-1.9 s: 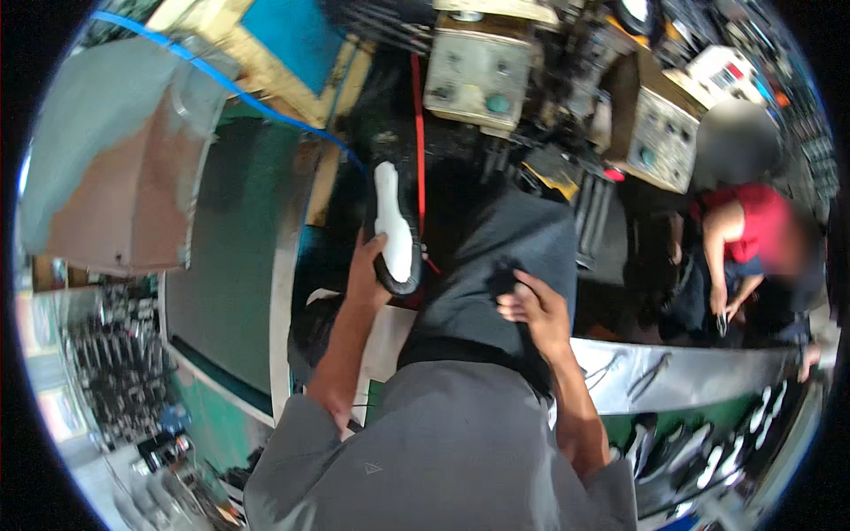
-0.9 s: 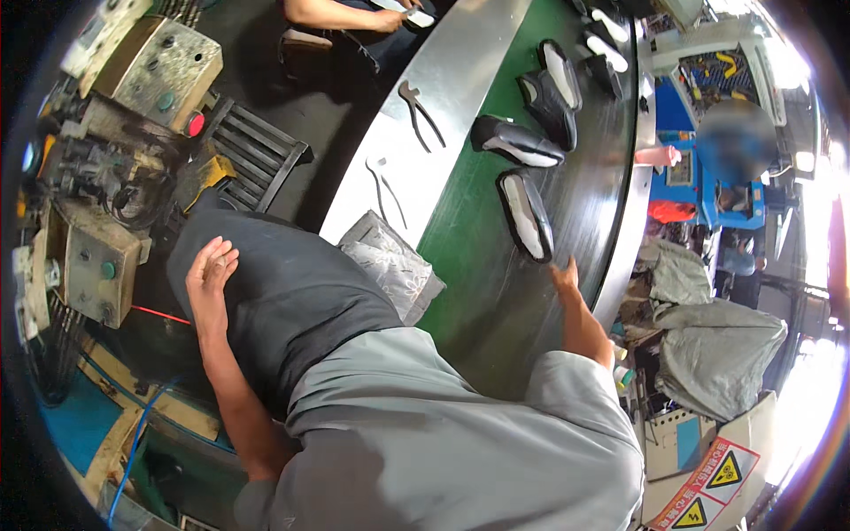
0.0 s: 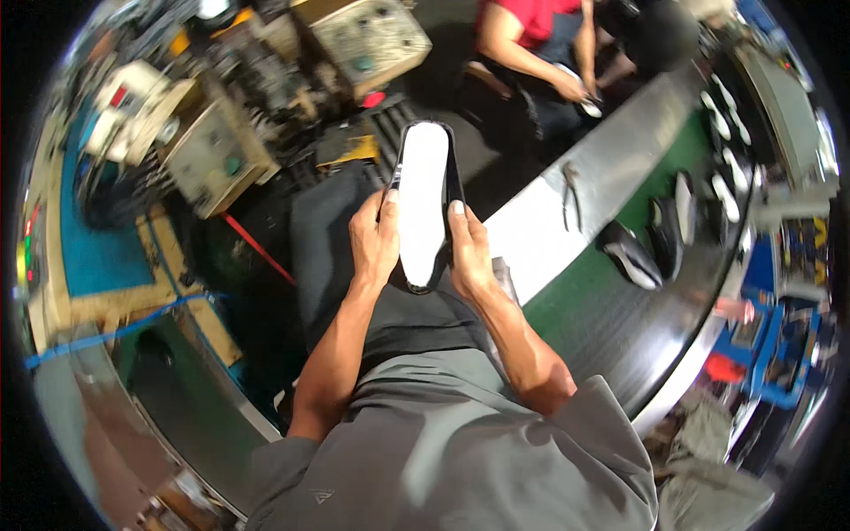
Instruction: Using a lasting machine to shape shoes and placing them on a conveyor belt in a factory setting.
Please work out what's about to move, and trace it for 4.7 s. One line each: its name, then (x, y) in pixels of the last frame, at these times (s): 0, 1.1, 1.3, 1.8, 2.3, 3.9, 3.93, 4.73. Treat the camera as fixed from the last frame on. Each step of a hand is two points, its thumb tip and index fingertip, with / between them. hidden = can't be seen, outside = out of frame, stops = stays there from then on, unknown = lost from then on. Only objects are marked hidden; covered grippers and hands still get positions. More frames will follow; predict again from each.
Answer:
black shoe with white insole: (215, 9) (215, 9) (215, 9) (215, 9) (215, 9) (215, 9) (215, 9) (195, 103)
black shoe with white insole: (424, 206) (322, 241) (323, 238) (327, 229) (356, 263) (357, 220) (358, 221) (230, 17)
left hand: (397, 199)/(395, 193) (301, 267)/(288, 221) (314, 291)/(294, 216) (304, 212)/(296, 168) (323, 208)/(324, 190) (324, 187)/(329, 173) (325, 187)/(329, 173) (178, 122)/(220, 106)
right hand: (454, 206)/(436, 203) (370, 292)/(376, 214) (407, 238)/(374, 181) (364, 275)/(384, 204) (373, 281)/(393, 243) (396, 285)/(359, 263) (397, 286)/(360, 264) (273, 99)/(240, 63)

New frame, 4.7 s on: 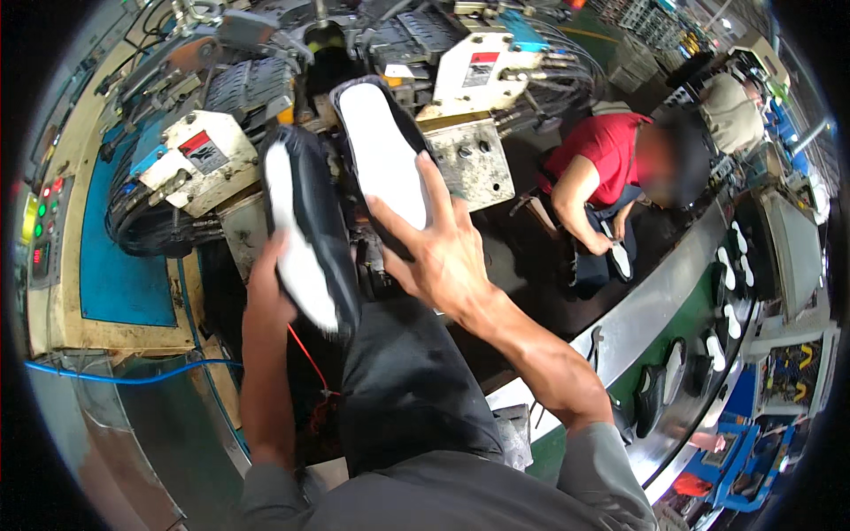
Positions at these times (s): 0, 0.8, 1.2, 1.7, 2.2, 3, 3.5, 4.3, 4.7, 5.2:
black shoe with white insole: (308, 232) (314, 369) (344, 336) (353, 311) (363, 332) (400, 421) (389, 440) (160, 399) hidden hidden
black shoe with white insole: (385, 157) (354, 139) (336, 83) (331, 71) hidden hidden hidden hidden (354, 150) (354, 150)
black shoe with white insole: (609, 439) (609, 439) (609, 439) (609, 439) (609, 439) (609, 439) (609, 439) (595, 433) (590, 432) (581, 442)
left hand: (273, 227)/(317, 218) (286, 372)/(326, 355) (325, 342)/(341, 322) (331, 315)/(350, 301) (341, 329)/(371, 317) (387, 406)/(374, 361) (372, 420)/(376, 383) (198, 405)/(188, 394) (307, 368)/(310, 355) (411, 365)/(415, 353)
right hand: (393, 258)/(371, 206) (353, 222)/(334, 177) (330, 143)/(318, 109) (315, 106)/(307, 78) (390, 251)/(389, 221) (407, 348)/(405, 304) (399, 355)/(393, 324) (481, 366)/(475, 354) (604, 438)/(615, 430) (566, 448)/(597, 437)

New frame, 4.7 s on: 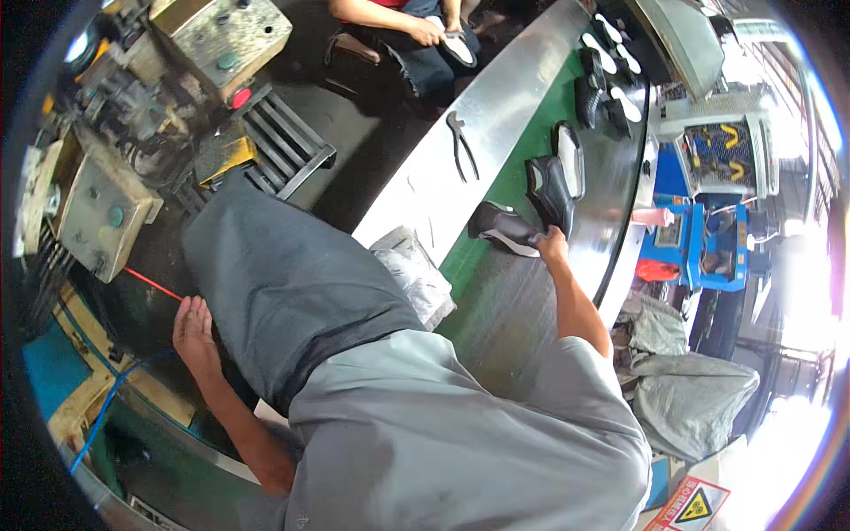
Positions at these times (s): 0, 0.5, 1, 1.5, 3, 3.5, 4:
black shoe with white insole: (509, 230) (495, 246) (401, 217) (191, 286) (204, 289) (239, 253) (232, 172)
left hand: (185, 316)/(184, 302) (247, 241)/(250, 227) (378, 173)/(353, 140) (195, 283)/(174, 250) (210, 226)/(194, 201) (214, 224)/(214, 212) (111, 154)/(117, 146)
right hand: (533, 235)/(542, 223) (495, 260)/(525, 236) (391, 242)/(413, 209) (291, 288)/(272, 200) (301, 305)/(266, 232) (326, 292)/(281, 287) (307, 251)/(271, 217)

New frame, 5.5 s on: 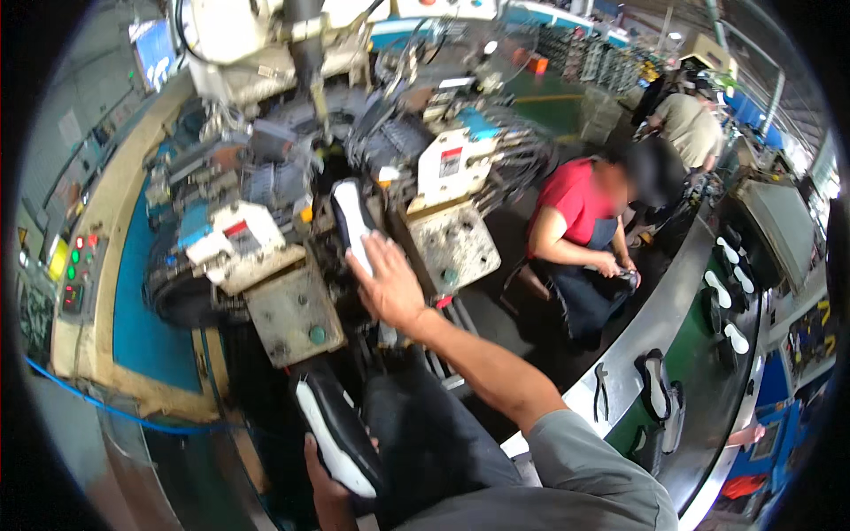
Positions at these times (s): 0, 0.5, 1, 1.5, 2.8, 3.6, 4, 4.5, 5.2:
black shoe with white insole: (336, 433) (362, 411) (366, 379) (369, 379) (357, 461) hidden hidden hidden (226, 479)
black shoe with white insole: (355, 228) (336, 180) (327, 164) hidden hidden hidden hidden hidden hidden
black shoe with white insole: (647, 449) (647, 449) (647, 449) (647, 449) (647, 449) (647, 449) (647, 449) (619, 474) (448, 465)
left hand: (301, 436)/(344, 423) (338, 408)/(364, 403) (342, 381)/(370, 381) (352, 382)/(354, 365) (375, 478)/(336, 446) (309, 416)/(308, 405) (410, 425)/(412, 414) (515, 422)/(514, 409) (422, 425)/(411, 399)
right hand: (362, 289)/(350, 250) (341, 226)/(329, 193) (328, 206)/(317, 175) (399, 398)/(399, 391) (387, 437)/(382, 399) (572, 423)/(577, 414) (627, 502)/(643, 496) (597, 495)/(599, 486) (461, 467)/(467, 432)

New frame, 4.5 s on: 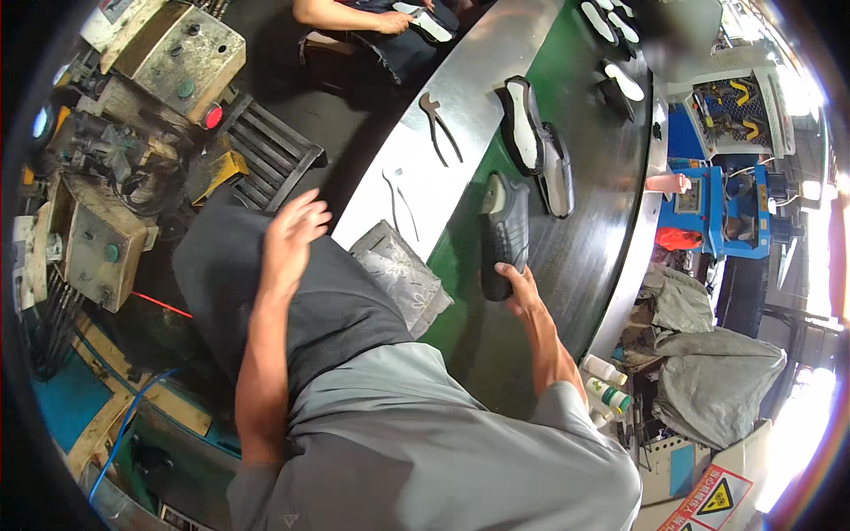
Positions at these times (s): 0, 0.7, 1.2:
black shoe with white insole: (505, 236) (232, 308) (191, 317)
left hand: (310, 211)/(312, 194) (193, 282)/(178, 256) (169, 315)/(153, 295)
right hand: (497, 266)/(497, 252) (267, 305)/(265, 253) (268, 340)/(246, 260)

